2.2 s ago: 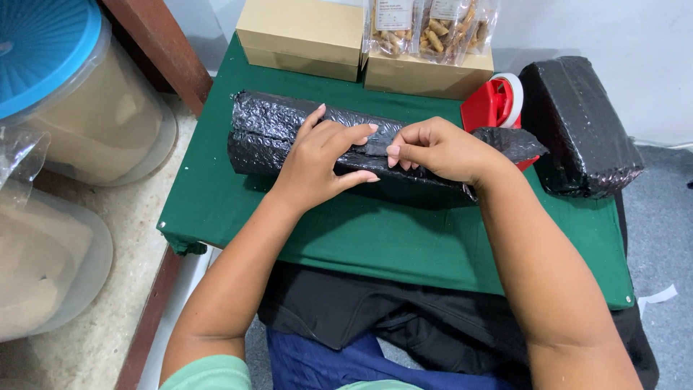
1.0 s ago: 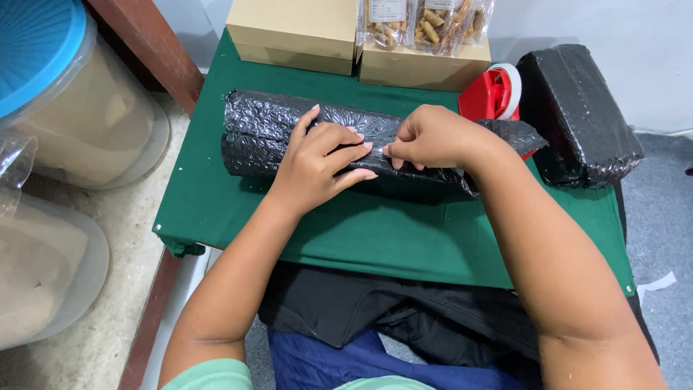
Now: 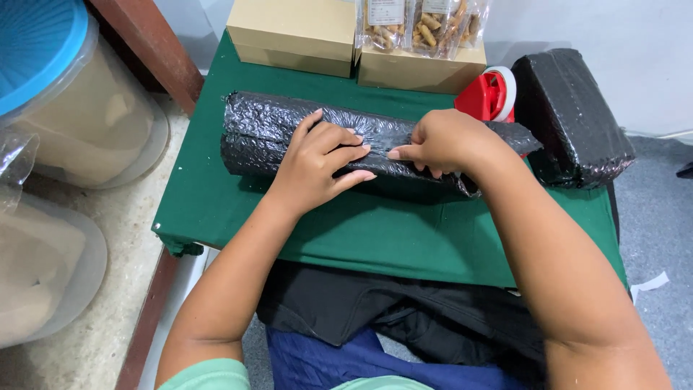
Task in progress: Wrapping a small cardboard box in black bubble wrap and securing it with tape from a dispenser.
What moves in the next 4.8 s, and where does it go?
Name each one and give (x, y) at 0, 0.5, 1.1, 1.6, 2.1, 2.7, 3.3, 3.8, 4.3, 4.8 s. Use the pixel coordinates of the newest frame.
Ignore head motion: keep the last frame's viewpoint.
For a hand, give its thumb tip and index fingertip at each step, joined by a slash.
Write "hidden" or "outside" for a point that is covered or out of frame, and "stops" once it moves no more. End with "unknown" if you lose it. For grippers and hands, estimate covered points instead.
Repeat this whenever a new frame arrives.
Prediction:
long box wrapped in black bubble wrap: (360, 147) (358, 149) (362, 136) (384, 146) (378, 126) (379, 80) (354, 93) (360, 137) (366, 129) (380, 118)
left hand: (370, 172)/(362, 153) (370, 171)/(367, 149) (338, 150)/(314, 123) (364, 164)/(341, 148) (381, 175)/(339, 139) (360, 132)/(346, 93) (355, 142)/(319, 113) (392, 195)/(368, 162) (390, 179)/(343, 129) (432, 176)/(425, 141)
right hand: (395, 155)/(423, 171) (422, 160)/(447, 171) (429, 161)/(433, 136) (440, 169)/(432, 148) (417, 187)/(415, 133) (403, 130)/(413, 88) (418, 132)/(398, 108) (438, 128)/(423, 135) (445, 146)/(438, 117) (485, 157)/(489, 155)

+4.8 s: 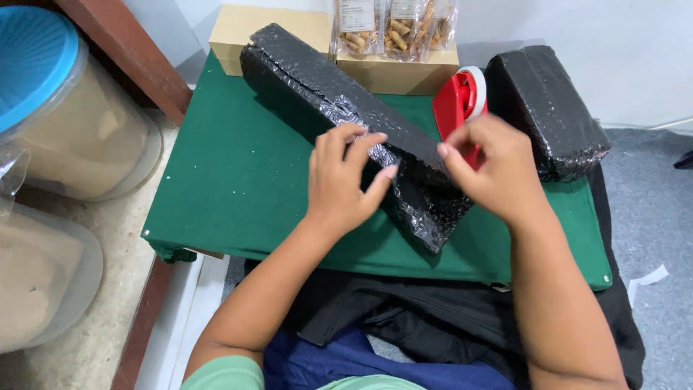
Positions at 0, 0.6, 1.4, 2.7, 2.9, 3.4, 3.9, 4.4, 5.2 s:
long box wrapped in black bubble wrap: (338, 119) (336, 114) (345, 118) (346, 120) (345, 116) (353, 118) (351, 120) (348, 116) (335, 120)
left hand: (392, 172)/(382, 139) (430, 154)/(435, 152) (457, 139)/(455, 131) (456, 168)/(457, 163) (464, 174)/(467, 173) (411, 190)/(430, 182) (407, 171)/(401, 130) (405, 178)/(408, 153) (356, 195)/(370, 157)
right hand: (441, 152)/(445, 149) (467, 205)/(472, 208) (458, 184)/(466, 183) (497, 173)/(503, 161) (488, 176)/(502, 142) (503, 192)/(487, 172) (437, 161)/(427, 143) (414, 174)/(409, 115) (386, 187)/(374, 126)

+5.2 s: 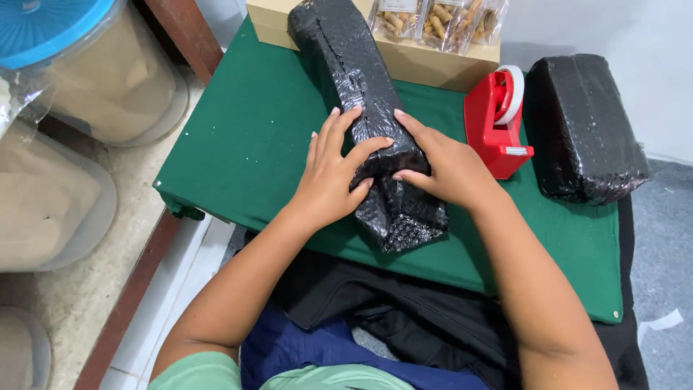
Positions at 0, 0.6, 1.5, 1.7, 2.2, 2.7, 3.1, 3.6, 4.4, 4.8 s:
left hand: (366, 181)/(386, 143) (349, 222)/(376, 203) (367, 219)/(384, 207) (376, 222)/(382, 210) (377, 213)/(373, 211) (378, 209)/(383, 193) (372, 208)/(373, 197) (370, 207)/(364, 201) (350, 194)/(342, 192) (348, 198)/(341, 195)
right hand: (398, 178)/(397, 112) (454, 184)/(437, 165) (449, 208)/(429, 199) (435, 208)/(425, 194) (437, 189)/(438, 188) (437, 184)/(443, 188) (435, 186)/(453, 161) (430, 185)/(426, 181) (417, 182)/(422, 178) (408, 190)/(414, 172)

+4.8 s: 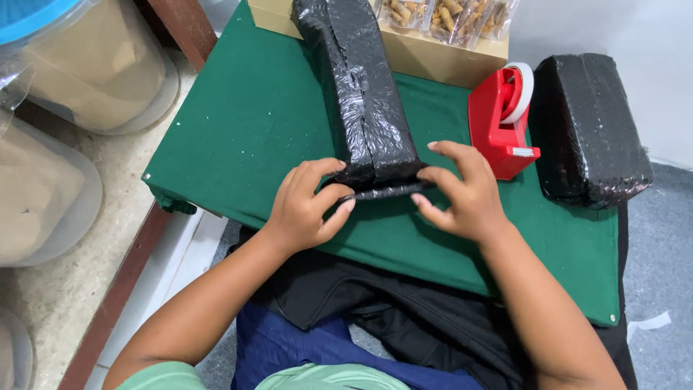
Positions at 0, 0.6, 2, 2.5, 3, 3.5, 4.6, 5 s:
left hand: (352, 199)/(345, 196) (377, 197)/(373, 187) (384, 162)/(388, 156) (374, 164)/(380, 170) (370, 170)/(369, 168) (371, 182)/(364, 150) (362, 156)/(364, 146) (352, 145)/(360, 141)
right hand: (415, 192)/(422, 173) (386, 214)/(392, 185) (396, 208)/(405, 204) (406, 183)/(409, 180) (405, 182)/(422, 160) (417, 166)/(424, 163) (418, 142)/(422, 150) (417, 139)/(421, 149)

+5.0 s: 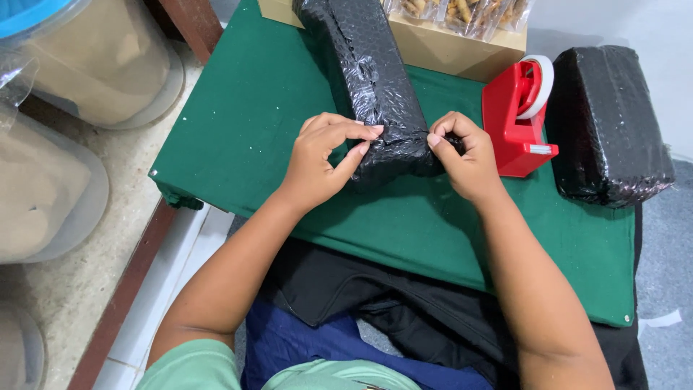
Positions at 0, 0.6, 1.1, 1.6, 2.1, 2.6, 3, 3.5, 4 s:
long box wrapped in black bubble wrap: (364, 82) (366, 77) (368, 75) (369, 74) (369, 77) (367, 75) (363, 70) (364, 65) (358, 66)
left hand: (365, 142)/(374, 139) (370, 142)/(380, 147) (395, 217)/(385, 175) (388, 199)/(389, 195) (384, 195)/(378, 183) (379, 192)/(366, 188) (393, 180)/(381, 164) (377, 152)/(388, 137) (367, 184)/(361, 167)
right hand: (432, 136)/(436, 147) (431, 162)/(432, 154) (446, 175)/(448, 161) (448, 170)/(465, 164) (436, 193)/(443, 167) (441, 168)/(442, 160) (438, 156)/(445, 154) (408, 153)/(416, 116) (402, 145)/(404, 115)

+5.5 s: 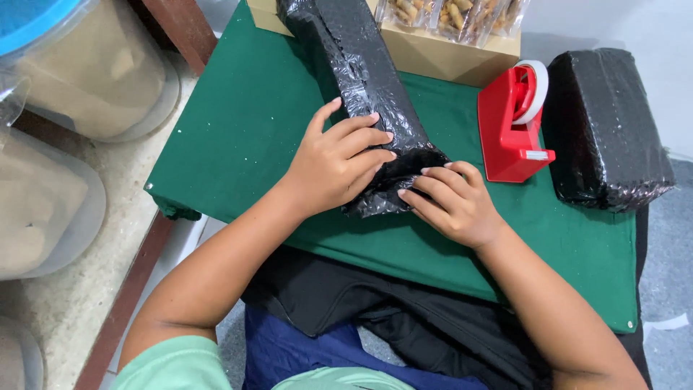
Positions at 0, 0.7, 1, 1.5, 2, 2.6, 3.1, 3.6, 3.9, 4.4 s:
long box wrapped in black bubble wrap: (353, 82) (342, 79) (344, 76) (341, 75) (341, 77) (343, 75) (343, 74) stops
left hand: (382, 157)/(385, 159) (387, 189)/(385, 157) (380, 167)/(383, 159) (380, 165)/(388, 151) (381, 164)/(387, 154) (383, 165)/(383, 155) (387, 163)/(384, 154) (383, 151)/(388, 137) (388, 155)/(386, 143) (387, 148)/(383, 146)
right hand: (408, 204)/(405, 195) (395, 161)/(401, 158) (397, 155)/(404, 154) (393, 151)/(402, 134) (398, 157)/(402, 158) (390, 165)/(397, 155) (392, 153)/(400, 148) (395, 141)/(402, 142) stops

